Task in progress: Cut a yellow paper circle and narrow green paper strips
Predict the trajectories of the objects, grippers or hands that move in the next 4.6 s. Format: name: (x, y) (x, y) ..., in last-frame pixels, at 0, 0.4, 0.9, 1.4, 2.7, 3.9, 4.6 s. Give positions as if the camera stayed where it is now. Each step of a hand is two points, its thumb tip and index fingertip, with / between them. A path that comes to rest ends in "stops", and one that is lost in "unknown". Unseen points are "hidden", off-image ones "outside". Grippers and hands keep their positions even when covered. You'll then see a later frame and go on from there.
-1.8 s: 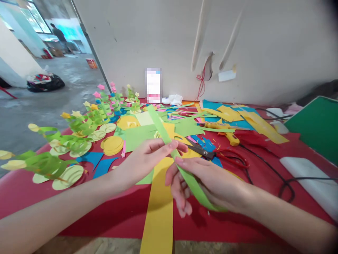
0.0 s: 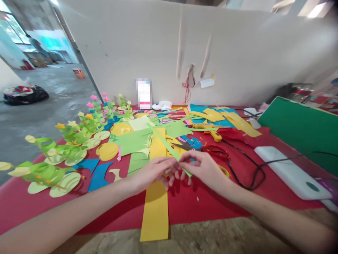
narrow green paper strip: (173, 152) (169, 154) (161, 150) (155, 140) (152, 138) (156, 141) (162, 144)
scissors with red and yellow handles: (206, 154) (206, 154) (203, 156) (223, 152) (209, 178) (207, 179) (206, 183)
left hand: (177, 161)/(181, 170) (176, 160)/(173, 173) (171, 158)/(165, 170) (165, 145)/(170, 150) (163, 142)/(167, 144) (169, 145)/(171, 149) (180, 159)/(176, 161)
right hand: (180, 162)/(182, 162) (172, 168)/(179, 161) (213, 165)/(203, 150) (216, 151)/(207, 154) (209, 184)/(195, 184) (205, 185)/(192, 188) (201, 181)/(187, 190)

